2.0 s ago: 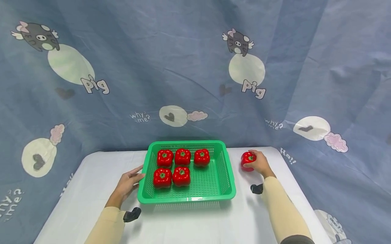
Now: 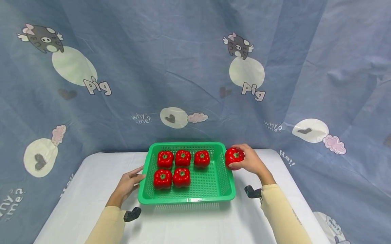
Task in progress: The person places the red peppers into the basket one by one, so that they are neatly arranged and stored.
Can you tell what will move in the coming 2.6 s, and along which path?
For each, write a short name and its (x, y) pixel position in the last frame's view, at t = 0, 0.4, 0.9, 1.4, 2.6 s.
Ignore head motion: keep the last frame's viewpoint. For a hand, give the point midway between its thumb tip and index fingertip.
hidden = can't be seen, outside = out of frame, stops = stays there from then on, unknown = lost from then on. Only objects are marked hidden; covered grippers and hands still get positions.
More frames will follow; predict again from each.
red bell pepper: (235, 158) (227, 160) (219, 162) (213, 167) (205, 174)
right hand: (225, 155) (218, 157) (209, 160) (205, 166) (197, 172)

